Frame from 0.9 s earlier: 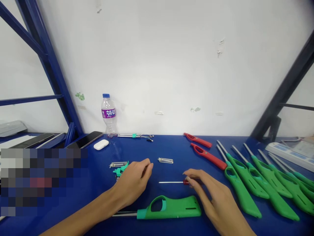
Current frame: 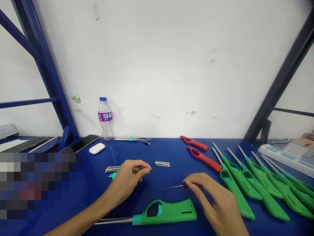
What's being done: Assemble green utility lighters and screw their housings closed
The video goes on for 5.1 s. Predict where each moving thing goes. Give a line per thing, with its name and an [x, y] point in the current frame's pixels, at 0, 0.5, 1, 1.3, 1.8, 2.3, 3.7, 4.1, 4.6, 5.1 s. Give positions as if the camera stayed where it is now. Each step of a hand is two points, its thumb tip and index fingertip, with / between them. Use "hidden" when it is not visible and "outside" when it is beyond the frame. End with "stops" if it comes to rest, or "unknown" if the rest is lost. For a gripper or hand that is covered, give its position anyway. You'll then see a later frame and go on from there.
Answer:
small red-handled screwdriver: [184, 186] [187, 180] [184, 177] [189, 183] [188, 182] [189, 182] [181, 187] [181, 187] [186, 181] [218, 203]
left hand: [152, 168]/[152, 172] [155, 174]/[153, 174] [153, 166]/[150, 172] [154, 165]/[148, 179] [161, 181]/[147, 183] [157, 180]/[153, 180] [162, 175]/[156, 177] [162, 177]/[154, 177] [161, 182]/[160, 180] [189, 207]/[193, 186]
right hand: [191, 184]/[186, 184] [195, 182]/[191, 179] [194, 184]/[189, 181] [197, 183]/[191, 179] [196, 182]/[192, 179] [197, 183]/[193, 181] [193, 194]/[186, 193] [195, 195]/[187, 193] [195, 184]/[191, 187] [220, 194]/[229, 186]

